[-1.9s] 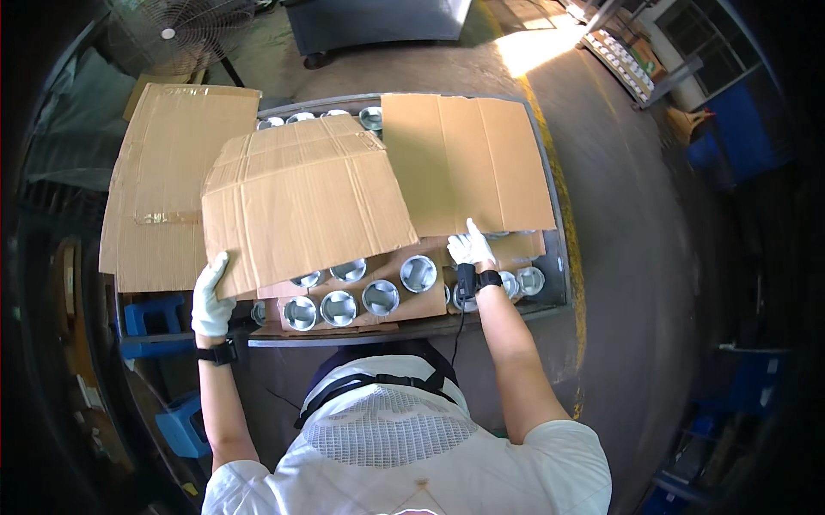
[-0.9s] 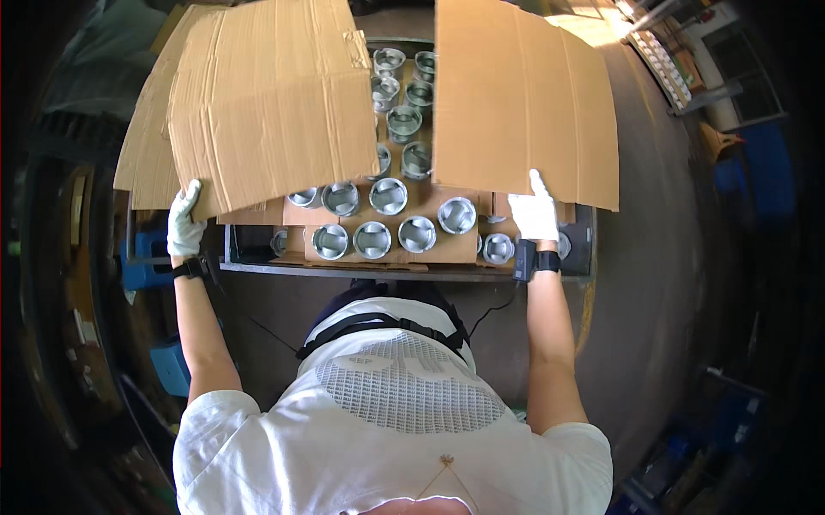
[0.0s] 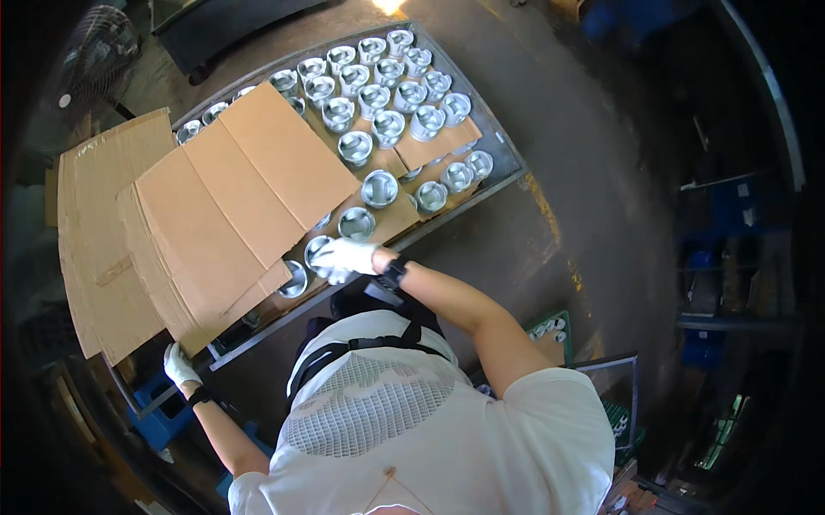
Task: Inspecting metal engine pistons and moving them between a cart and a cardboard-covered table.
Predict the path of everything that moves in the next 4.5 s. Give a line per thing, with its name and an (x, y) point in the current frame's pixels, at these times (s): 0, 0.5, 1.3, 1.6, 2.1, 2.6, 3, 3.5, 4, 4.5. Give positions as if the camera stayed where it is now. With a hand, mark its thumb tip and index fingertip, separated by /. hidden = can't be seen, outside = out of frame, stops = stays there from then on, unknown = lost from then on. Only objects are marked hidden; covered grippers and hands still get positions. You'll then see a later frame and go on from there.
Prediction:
silver metal piston: (455, 108) (455, 108) (464, 112) (476, 116) (467, 125) (464, 127) (464, 132) (472, 120) (483, 123) (484, 123)
left hand: (175, 342)/(172, 339) (186, 360)/(179, 367) (331, 244)/(311, 241) (438, 128)/(437, 134) (444, 122)/(460, 120) (441, 130)/(454, 124) (430, 139)/(446, 133) (440, 118)/(446, 118) (447, 118)/(453, 120) (478, 150)/(457, 123)
right hand: (318, 263)/(313, 266) (464, 147)/(468, 137) (467, 120)/(463, 120) (488, 126)/(479, 119) (470, 143)/(453, 133) (468, 141)/(453, 134) (475, 145)/(461, 143) (472, 138)/(460, 133) (474, 127)/(469, 133) (485, 107)/(480, 118)

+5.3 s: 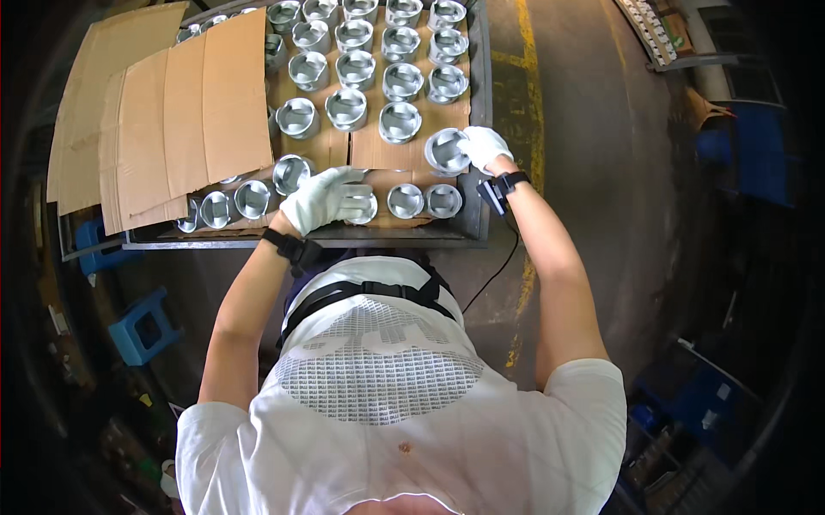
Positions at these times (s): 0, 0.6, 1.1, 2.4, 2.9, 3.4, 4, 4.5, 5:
silver metal piston: (446, 84) (446, 84) (447, 84) (402, 152) (393, 156) (397, 154) (405, 156) (399, 156) (418, 161)
left hand: (345, 168)/(368, 179) (304, 181)/(329, 184) (291, 184)/(314, 184) (378, 145)/(403, 145) (368, 133)/(392, 134) (374, 132)/(393, 133) (404, 191)/(413, 167) (375, 145)/(399, 140) (396, 135)/(409, 147)
right hand: (461, 143)/(464, 144) (445, 133)/(446, 133) (443, 104)/(445, 97) (404, 164)/(403, 143) (423, 162)/(415, 149) (421, 155)/(417, 142) (425, 162)/(414, 152) (421, 167)/(411, 153) (441, 160)/(423, 146)

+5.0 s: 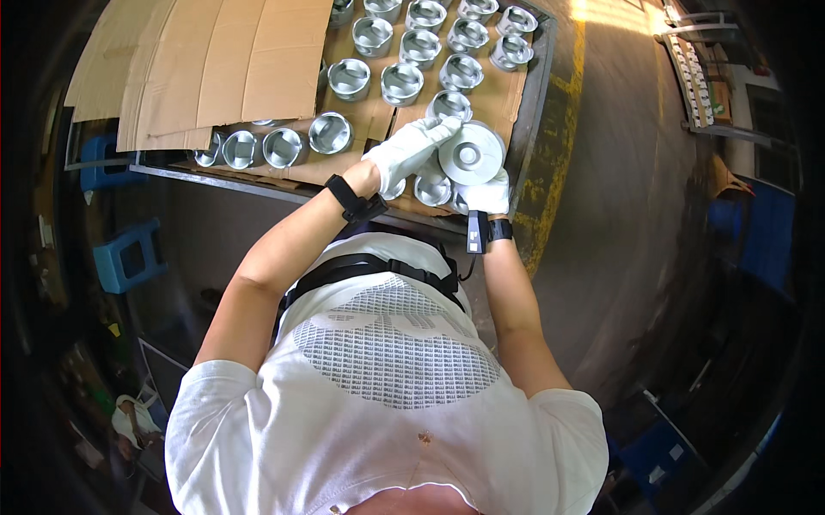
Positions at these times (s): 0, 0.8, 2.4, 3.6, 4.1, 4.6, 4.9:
silver metal piston: (470, 153) (448, 139) (431, 142) (488, 110) (497, 107) stops
silver metal piston: (511, 53) (511, 53) (511, 53) (511, 53) (512, 52) (527, 81) (484, 122)
left hand: (457, 122)/(463, 137) (425, 107)/(445, 112) (430, 142)/(448, 130) (371, 141)/(395, 154) (344, 156)/(365, 165) (381, 124)/(402, 137) (436, 109)/(454, 125)
right hand: (485, 159)/(470, 140) (466, 154)/(466, 143) (503, 128)/(491, 140) (499, 114)/(503, 123) (511, 62)/(514, 64) (543, 89)/(533, 85) (510, 114)/(491, 109)

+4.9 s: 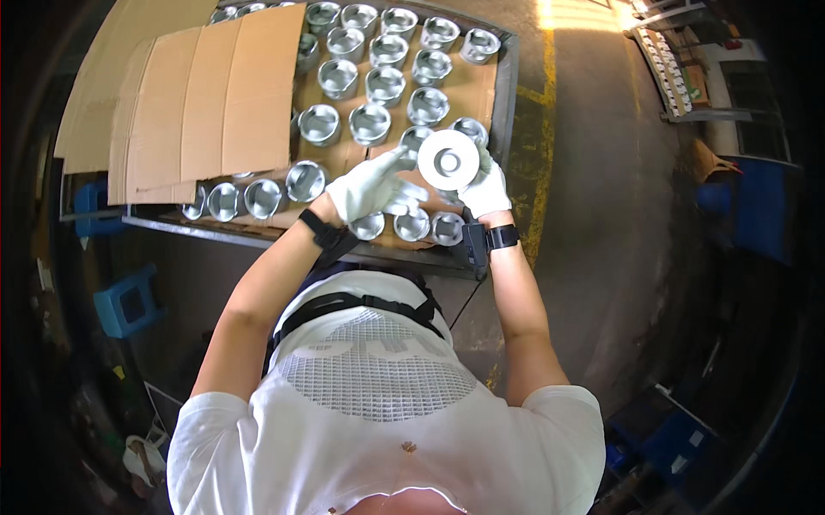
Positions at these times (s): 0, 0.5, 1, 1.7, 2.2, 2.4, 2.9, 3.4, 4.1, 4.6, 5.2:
silver metal piston: (449, 160) (412, 186) (395, 195) (394, 193) (391, 199) (392, 202) (380, 199) (389, 201) (366, 187) (378, 182) (485, 93)
left hand: (400, 153)/(421, 165) (390, 170)/(420, 180) (375, 161)/(393, 164) (376, 162)/(398, 160) (379, 169)/(402, 169) (379, 175)/(401, 173) (368, 164)/(400, 169) (376, 168)/(403, 173) (367, 177)/(387, 168) (369, 172)/(387, 160) (351, 194)/(372, 194)
right hand: (475, 146)/(457, 142) (445, 166)/(426, 161) (419, 210)/(420, 206) (414, 206)/(417, 197) (411, 195)/(408, 189) (411, 188)/(407, 183) (423, 202)/(413, 195) (418, 185)/(411, 179) (437, 155)/(428, 153) (405, 191)/(404, 179) (493, 100)/(497, 103)

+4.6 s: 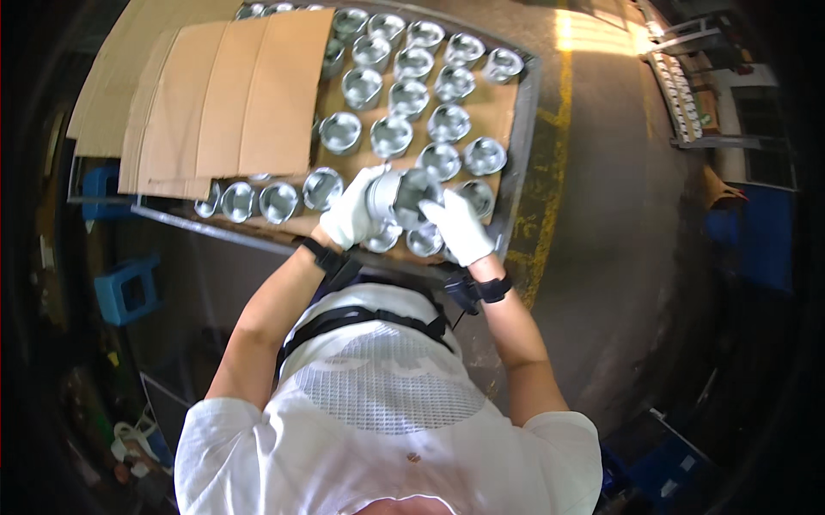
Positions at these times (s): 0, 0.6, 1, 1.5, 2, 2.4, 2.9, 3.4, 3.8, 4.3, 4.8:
silver metal piston: (405, 197) (508, 116) (489, 119) stops
silver metal piston: (503, 64) (503, 64) (503, 64) (505, 70) (516, 93) (451, 176) (428, 213) (428, 217) (424, 215) (411, 217) (412, 213)
left hand: (393, 186)/(411, 175) (372, 205)/(391, 207) (354, 210)/(372, 211) (332, 232)/(346, 234) (343, 208)/(360, 208) (394, 181)/(413, 187) (406, 200)/(425, 212) (405, 194)/(432, 200) (400, 195)/(424, 201) (407, 253)/(417, 214) (400, 199)/(419, 199)
right hand: (426, 207)/(425, 195) (513, 122)/(517, 125) (496, 123)/(499, 127) (507, 80)/(510, 80) (531, 99)/(524, 92) (453, 199)/(460, 173) (449, 207)/(438, 198) (450, 210)/(441, 197) (448, 220)/(440, 198) (432, 222)/(429, 195) (430, 231)/(437, 209)

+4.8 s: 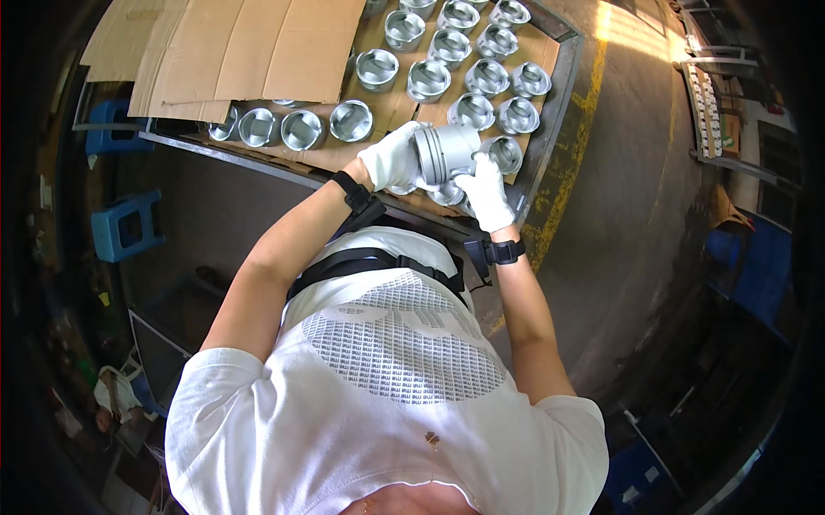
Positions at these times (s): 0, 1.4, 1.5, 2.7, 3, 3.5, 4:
silver metal piston: (446, 152) (437, 155) (434, 153) (544, 83) (556, 53) (554, 63) (540, 49)
left hand: (435, 137)/(452, 142) (428, 127)/(449, 137) (422, 124)/(446, 134) (440, 141)/(447, 114) (393, 155)/(399, 145) (352, 165)/(358, 158) (372, 153)/(378, 147)
right hand: (458, 177)/(467, 156) (488, 137)/(472, 134) (494, 132)/(474, 133) (552, 98)/(547, 100) (561, 63)/(560, 66) (565, 71)/(568, 75) (460, 132)/(468, 132)

